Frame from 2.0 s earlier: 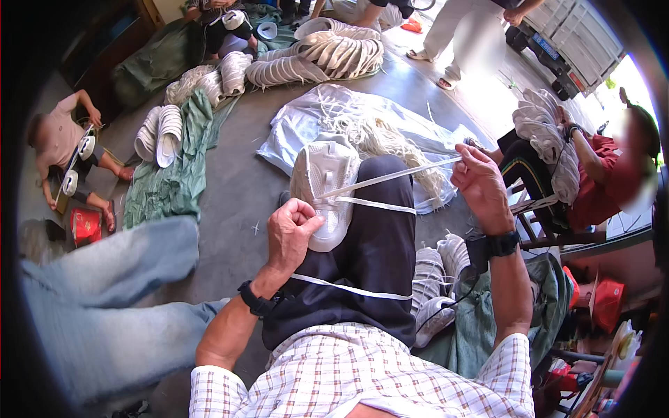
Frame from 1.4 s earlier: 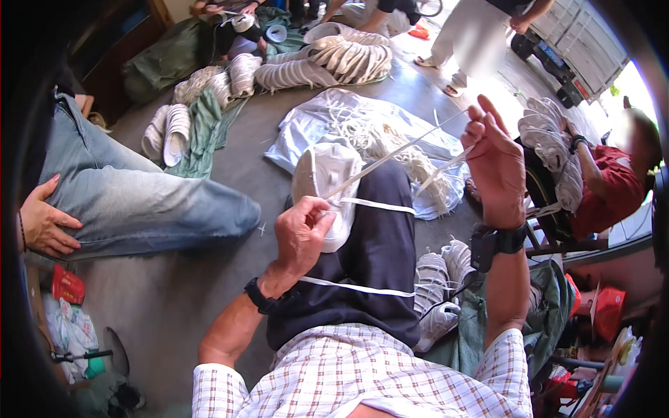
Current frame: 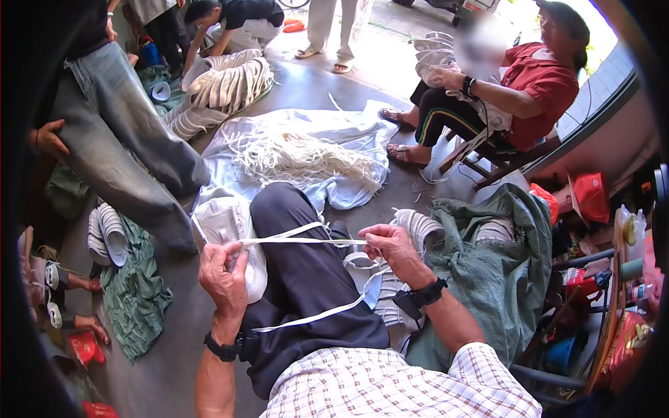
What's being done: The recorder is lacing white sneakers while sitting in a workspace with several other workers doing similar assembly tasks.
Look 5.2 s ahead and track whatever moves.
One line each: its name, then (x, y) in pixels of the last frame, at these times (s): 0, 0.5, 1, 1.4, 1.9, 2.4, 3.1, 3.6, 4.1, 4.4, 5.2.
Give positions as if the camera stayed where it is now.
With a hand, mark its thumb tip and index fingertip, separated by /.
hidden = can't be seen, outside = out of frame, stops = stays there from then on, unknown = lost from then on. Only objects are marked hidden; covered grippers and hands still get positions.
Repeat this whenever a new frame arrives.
white sneaker upper, partly laced: (230, 242) (213, 256) (216, 264) (213, 264) (230, 253) (214, 259) (213, 257) (209, 259) (212, 259) (211, 260) (215, 255)
flat white shoelace: (298, 240) (279, 260) (276, 274) (276, 276) (293, 270) (280, 270) (279, 268) (281, 267) (306, 242) (300, 244) (275, 253)
white laced sneaker upper: hidden (312, 222) (312, 222) (300, 239) (318, 239) (307, 200) (347, 164) (313, 221) stops
white sneaker upper with pale blue insole: (364, 277) (364, 277) (364, 277) (364, 277) (364, 277) (364, 277) (364, 277) (358, 282) (406, 218) (402, 227) (353, 269)
left hand: (245, 254)/(239, 247) (228, 283)/(221, 280) (231, 291)/(227, 289) (222, 292)/(216, 292) (240, 281)/(236, 282) (227, 284)/(221, 285) (214, 279)/(211, 277) (212, 280)/(209, 279) (214, 281)/(212, 279) (216, 281)/(212, 280) (229, 281)/(223, 277)
right hand: (368, 236)/(361, 235) (317, 208)/(316, 207) (325, 196)/(327, 203) (309, 241)/(315, 242) (320, 245)/(324, 244) (328, 193)/(326, 198) (368, 146)/(367, 152) (359, 265)/(360, 262) (396, 200)/(389, 202) (393, 213)/(388, 212) (305, 227)/(297, 223)

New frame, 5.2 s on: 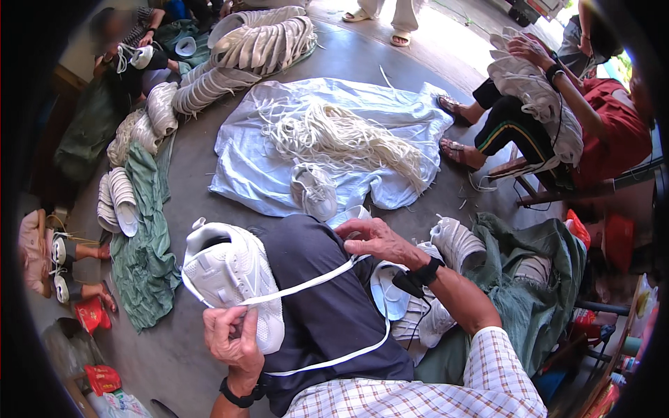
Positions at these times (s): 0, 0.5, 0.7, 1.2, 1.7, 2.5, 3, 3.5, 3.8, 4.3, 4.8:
white sneaker upper, partly laced: (234, 282) (233, 282) (235, 281) (240, 279) (220, 292) (224, 291) (230, 295) (231, 285) (236, 282) (234, 279) (228, 310)
flat white shoelace: (308, 284) (303, 288) (308, 290) (305, 288) (296, 289) (297, 298) (298, 305) (303, 298) (313, 292) (307, 286) (281, 292)
white laced sneaker upper: (314, 191) (314, 191) (314, 191) (314, 191) (314, 191) (314, 191) (313, 185) (296, 173) (290, 164) (138, 88) (138, 88)
left hand: (251, 314)/(244, 311) (255, 317)/(247, 315) (255, 317)/(248, 316) (259, 311)/(252, 309) (234, 318)/(227, 317) (242, 324)/(235, 327) (249, 321)/(244, 327) (249, 323)/(243, 325) (255, 317)/(249, 318) (258, 309)/(252, 309) (262, 306)/(255, 304)
right hand: (345, 245)/(335, 234) (333, 204)/(333, 199) (331, 202)/(333, 200) (349, 234)/(341, 231) (350, 259)/(347, 263) (307, 214)/(312, 202) (300, 198)/(302, 197) (310, 147)/(317, 151) (315, 157)/(312, 158) (313, 194)/(311, 196) (303, 303)/(297, 276)

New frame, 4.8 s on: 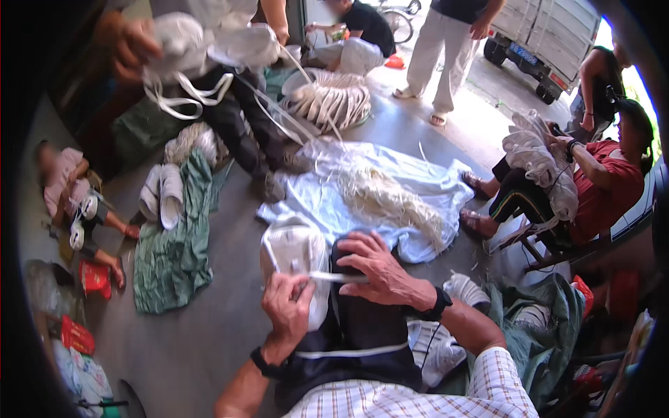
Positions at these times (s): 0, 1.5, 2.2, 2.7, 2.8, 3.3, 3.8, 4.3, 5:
white sneaker upper, partly laced: (296, 266) (309, 271) stops
flat white shoelace: (329, 277) (358, 229) (409, 205) (366, 251) (364, 249) (325, 260) (316, 271) (312, 278) (321, 270)
left hand: (309, 286)/(306, 281) (338, 253)/(341, 246) (340, 250)/(340, 254) (262, 231)/(271, 232) (260, 229)/(271, 230) (175, 253)/(184, 250) (106, 286)/(108, 277) (94, 293)/(96, 281) (150, 271)/(164, 273)

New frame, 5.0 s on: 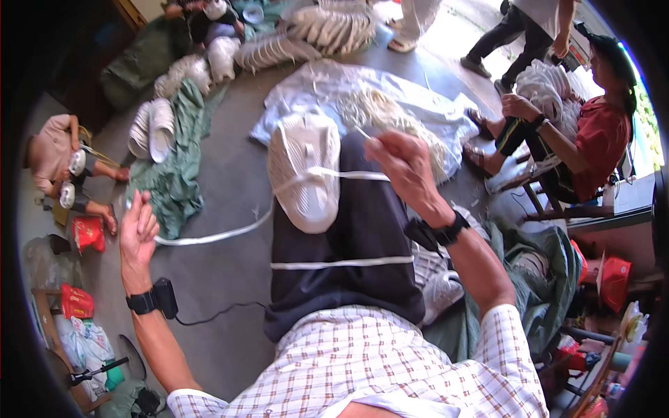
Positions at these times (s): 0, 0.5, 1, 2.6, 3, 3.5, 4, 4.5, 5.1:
left hand: (131, 193)/(145, 194) (201, 176)/(219, 185) (212, 183)/(228, 195) (280, 177)/(284, 185) (282, 176)/(284, 186) (285, 158)/(280, 150) (295, 176)/(288, 168) (313, 149)/(308, 153) (284, 154)/(287, 150)
right hand: (372, 145)/(372, 151) (359, 163)/(354, 151) (361, 180)/(356, 171) (341, 173)/(346, 170) (337, 170)/(343, 170) (337, 170)/(321, 152) (337, 170)/(344, 167) (320, 117)/(327, 119) (314, 158)/(307, 155)

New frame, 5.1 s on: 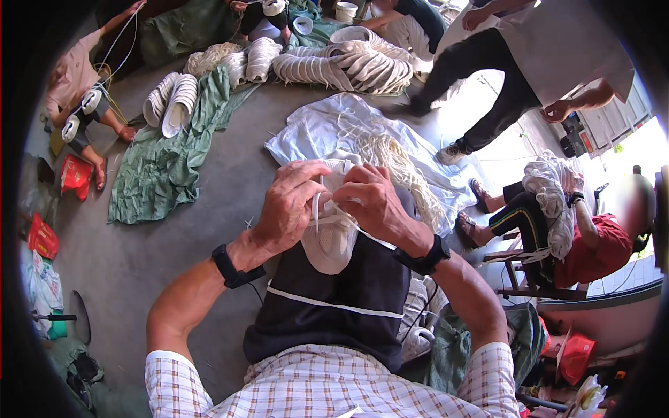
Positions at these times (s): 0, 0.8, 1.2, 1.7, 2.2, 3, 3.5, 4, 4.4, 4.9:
flat white shoelace: (334, 217) (357, 214) (357, 216) (360, 217) (355, 217) (355, 216) (353, 218) (345, 215) (339, 211) (323, 207)
left hand: (320, 195)/(323, 191) (338, 189)/(332, 186) (319, 212)/(305, 208) (316, 196)/(314, 208) (320, 215)/(310, 222) (315, 201)/(321, 212) (333, 225)/(330, 224) (326, 182)/(331, 175) (166, 121)/(176, 111) (65, 130)/(66, 127)
right hand: (343, 205)/(338, 201) (552, 222)/(550, 227) (524, 236)/(522, 239) (518, 247)/(518, 251) (499, 247)/(498, 251) (522, 261)/(520, 265) (503, 250)/(506, 249) (366, 230)/(372, 228) (392, 213)/(397, 224) (358, 222)/(365, 210)

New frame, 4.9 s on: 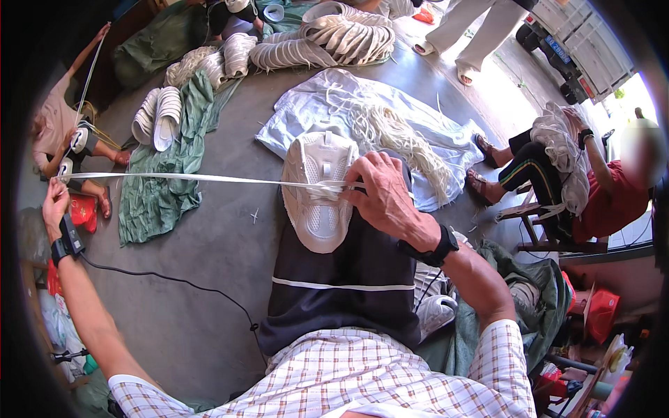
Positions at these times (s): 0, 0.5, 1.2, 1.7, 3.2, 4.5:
flat white shoelace: (314, 186) (318, 186) (332, 185) (328, 189) (321, 186) (308, 189)
left hand: (51, 179)/(52, 175) (156, 139)/(150, 130) (309, 184)/(300, 181) (273, 186)/(268, 181) (120, 219)/(121, 211) (129, 224)/(130, 218)
right hand: (348, 196)/(352, 181) (361, 186)/(365, 186) (386, 181)/(391, 183) (438, 192)/(442, 194) (517, 182)/(512, 181) (350, 192)/(354, 188)

